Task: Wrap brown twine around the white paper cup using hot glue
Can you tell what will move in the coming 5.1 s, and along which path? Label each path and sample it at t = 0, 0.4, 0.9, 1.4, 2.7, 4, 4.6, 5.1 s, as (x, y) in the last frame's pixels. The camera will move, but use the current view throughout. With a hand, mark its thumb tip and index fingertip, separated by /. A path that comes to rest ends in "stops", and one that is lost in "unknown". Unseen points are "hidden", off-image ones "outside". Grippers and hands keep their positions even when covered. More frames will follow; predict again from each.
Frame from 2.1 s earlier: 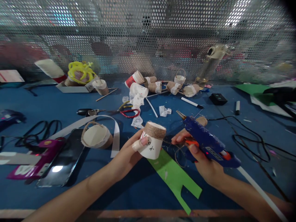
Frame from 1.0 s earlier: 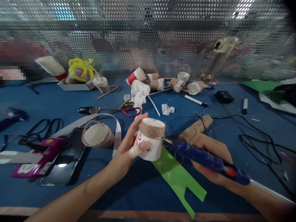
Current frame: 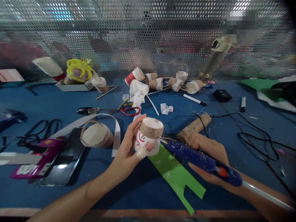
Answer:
blue hot glue gun with orange trigger: (203, 162) (202, 158) (203, 163) (202, 161) (201, 162) (203, 148) (198, 148) (205, 151)
left hand: (150, 144)/(144, 117) (145, 143)/(138, 116) (148, 145)/(143, 119) (148, 143)/(144, 118) (141, 139)/(143, 118) (144, 138)/(143, 119) (157, 146)/(150, 122) (157, 145)/(149, 124)
right hand: (189, 154)/(199, 158) (188, 152)/(199, 157) (189, 156)/(200, 159) (188, 154)/(198, 159) (188, 153)/(200, 159) (187, 148)/(193, 151) (174, 153)/(177, 146) (179, 149)/(185, 148)

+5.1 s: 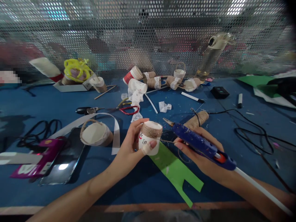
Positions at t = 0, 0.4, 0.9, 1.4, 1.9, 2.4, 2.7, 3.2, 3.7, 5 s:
white paper cup wrapped with twine: (150, 138) (151, 140) (152, 142) (153, 145) (156, 146) (157, 147) (157, 144) (149, 137) (146, 135) (145, 134)
blue hot glue gun with orange trigger: (202, 146) (207, 141) (199, 135) (194, 135) (191, 135) (190, 137) (191, 137) (200, 135) (198, 147) (196, 148)
left hand: (156, 142)/(148, 121) (157, 142)/(149, 124) (155, 143)/(149, 126) (155, 144)/(151, 127) (156, 146)/(154, 127) (156, 148)/(155, 128) (160, 151)/(157, 125) (148, 136)/(151, 121) (146, 139)/(146, 119) (145, 140)/(144, 118)
right hand: (177, 145)/(183, 144) (178, 143)/(182, 143) (175, 139)/(179, 142) (173, 140)/(177, 144) (172, 142)/(176, 144) (171, 142)/(178, 143) (171, 141)/(179, 142) (179, 136)/(184, 137) (182, 147)/(193, 152) (184, 149)/(197, 152)

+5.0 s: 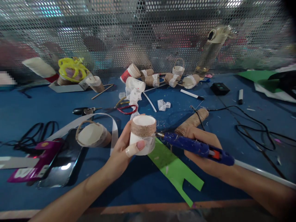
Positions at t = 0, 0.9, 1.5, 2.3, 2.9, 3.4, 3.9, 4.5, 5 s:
white paper cup wrapped with twine: (143, 134) (148, 135) (149, 137) (153, 142) (157, 147) (155, 144) (146, 134) stops
blue hot glue gun with orange trigger: (196, 147) (197, 137) (202, 133) (195, 133) (191, 135) (191, 134) (197, 142) (196, 147) (195, 148)
left hand: (143, 141)/(142, 117) (150, 142)/(143, 116) (153, 143)/(146, 118) (152, 147)/(151, 122) (155, 152)/(156, 127) (156, 148)/(155, 125) (142, 134)/(145, 117) (144, 138)/(141, 117) (142, 138)/(140, 117)
right hand: (183, 148)/(197, 151) (171, 147)/(177, 141) (175, 138)/(181, 139) (173, 138)/(180, 137) (172, 142)/(179, 137) (172, 140)/(179, 137) (179, 143)/(185, 146) (182, 149)/(194, 151) (183, 148)/(195, 151)

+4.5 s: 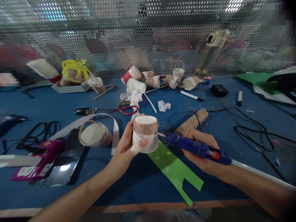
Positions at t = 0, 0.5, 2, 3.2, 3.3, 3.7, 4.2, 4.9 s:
white paper cup wrapped with twine: (145, 134) (145, 134) (145, 133) (152, 137) (152, 137) (152, 136) (154, 139) (156, 142)
blue hot glue gun with orange trigger: (196, 147) (195, 148) (195, 147) (190, 144) (190, 144) (191, 142) (195, 135) (193, 131)
left hand: (145, 138)/(142, 118) (143, 138)/(141, 117) (141, 136)/(141, 116) (155, 142)/(148, 120) (155, 142)/(148, 120) (156, 141)/(148, 120) (157, 143)/(150, 123) (157, 145)/(153, 126)
right hand: (182, 149)/(193, 151) (183, 148)/(195, 151) (183, 147)/(196, 150) (167, 154)/(171, 138) unknown

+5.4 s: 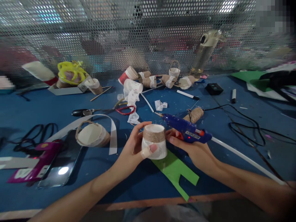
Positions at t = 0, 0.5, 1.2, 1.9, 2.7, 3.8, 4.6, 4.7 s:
white paper cup wrapped with twine: (154, 141) (154, 140) (146, 135) (141, 132) (142, 132) (140, 134) stops
blue hot glue gun with orange trigger: (186, 129) (186, 130) (191, 139) (192, 148) (193, 151) (193, 148) (192, 144) (192, 144)
left hand: (157, 145)/(151, 126) (159, 149)/(151, 121) (145, 138)/(149, 123) (142, 140)/(138, 120) (141, 140)/(137, 120) (136, 140)/(140, 120) (134, 136)/(141, 117) (134, 135)/(141, 117)
right hand: (168, 137)/(171, 140) (167, 136)/(173, 137) (171, 141)/(177, 141) (178, 145)/(191, 150) (179, 147)/(193, 152) (178, 144)/(193, 149) stops

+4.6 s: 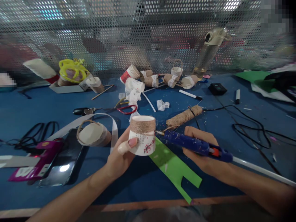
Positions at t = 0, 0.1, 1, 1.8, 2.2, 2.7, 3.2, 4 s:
white paper cup wrapped with twine: (142, 135) (142, 135) (147, 134) (147, 134) (150, 137) (153, 141) (156, 143) (154, 143)
blue hot glue gun with orange trigger: (196, 146) (195, 145) (197, 141) (208, 138) (198, 124) (189, 125) (187, 126) (187, 129)
left hand: (137, 136)/(144, 117) (136, 136)/(143, 117) (147, 137)/(148, 122) (148, 139)/(142, 116) (150, 140)/(146, 119) (151, 142)/(150, 122) (153, 145)/(153, 124) (156, 149)/(154, 123)
right hand: (182, 146)/(196, 151) (182, 145)/(194, 150) (173, 147)/(178, 138) (177, 140)/(185, 138) (177, 135)/(183, 136) (172, 137)/(175, 137) (170, 140)/(172, 138) (169, 138)/(172, 136)

